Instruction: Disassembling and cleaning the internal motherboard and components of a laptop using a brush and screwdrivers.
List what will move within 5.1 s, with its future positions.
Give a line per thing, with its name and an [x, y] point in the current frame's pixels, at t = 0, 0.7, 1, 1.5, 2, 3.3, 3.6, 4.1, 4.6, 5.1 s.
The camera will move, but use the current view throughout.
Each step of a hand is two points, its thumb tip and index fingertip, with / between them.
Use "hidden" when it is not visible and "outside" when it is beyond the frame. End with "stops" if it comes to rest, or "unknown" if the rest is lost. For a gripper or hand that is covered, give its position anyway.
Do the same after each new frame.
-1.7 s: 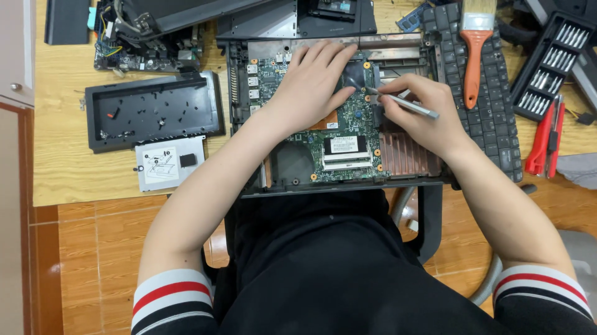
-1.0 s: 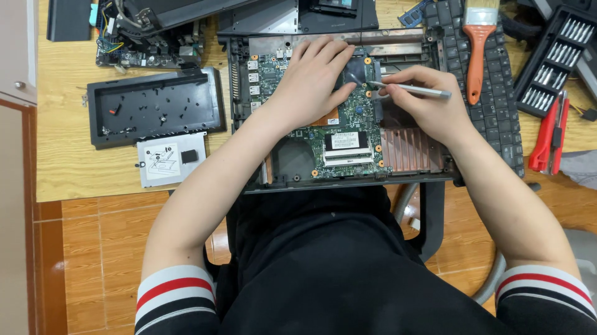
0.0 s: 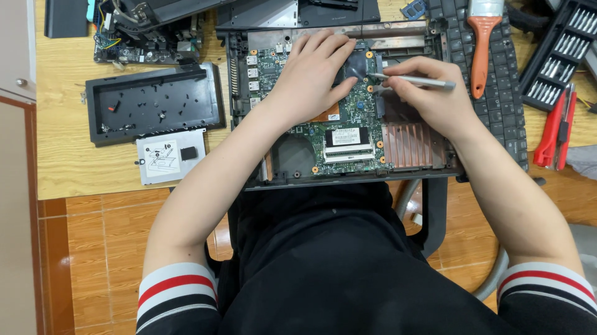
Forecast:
left hand: [352, 82]/[350, 40] [362, 81]/[358, 59] [363, 79]/[358, 68] [361, 74]/[355, 72] [353, 61]/[350, 58] [356, 62]/[355, 55] [355, 82]/[360, 58] [360, 84]/[363, 61] [360, 89]/[362, 62] [359, 63]/[355, 60]
right hand: [393, 83]/[388, 73] [394, 76]/[387, 70] [395, 74]/[386, 68] [394, 73]/[386, 67] [398, 69]/[390, 66] [388, 70]/[380, 61] [396, 75]/[393, 62] [396, 91]/[391, 79] [388, 91]/[383, 77] [392, 82]/[392, 70]

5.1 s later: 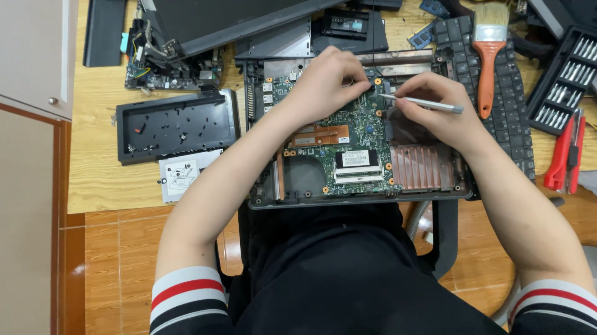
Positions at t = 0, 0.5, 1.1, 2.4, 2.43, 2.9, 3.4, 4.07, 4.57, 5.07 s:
silver precision screwdriver: [422, 102] [413, 102] [410, 103] [409, 103] [409, 103] [407, 102] [409, 102] [408, 104] [409, 95] [409, 93]

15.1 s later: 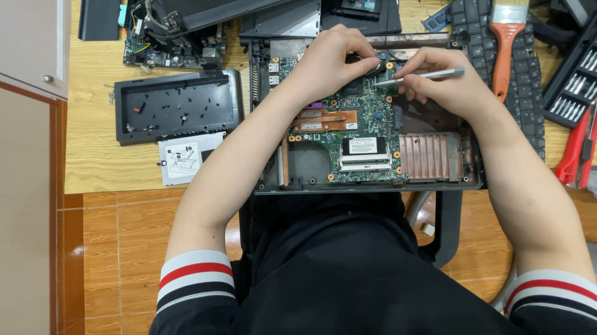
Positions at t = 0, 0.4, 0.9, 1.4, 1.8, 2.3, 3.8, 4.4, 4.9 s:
silver precision screwdriver: [420, 77] [423, 73] [437, 71] [435, 72] [435, 73] [432, 78] [420, 79] [421, 79] [426, 90]
right hand: [405, 80]/[400, 78] [408, 76]/[404, 72] [422, 69]/[420, 70] [420, 71]/[417, 70] [420, 73]/[418, 71] [416, 77]/[414, 75] [405, 81]/[402, 77] [405, 80]/[402, 76] [412, 92]/[409, 89]

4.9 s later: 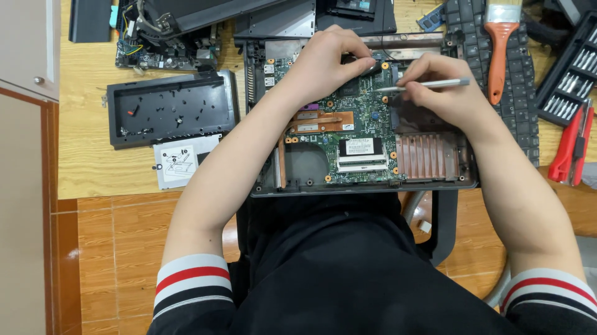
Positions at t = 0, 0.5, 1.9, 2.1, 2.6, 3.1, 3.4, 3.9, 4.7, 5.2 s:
silver precision screwdriver: [423, 86] [418, 90] [432, 59] [412, 49] [384, 46] stops
right hand: [409, 88]/[406, 85] [404, 94]/[400, 91] [417, 72]/[413, 64] [406, 60]/[397, 58] [385, 52]/[385, 27] [383, 48]/[395, 15] [385, 52]/[393, 26] [384, 51]/[389, 33] [384, 55]/[398, 9] [382, 55]/[399, 5]

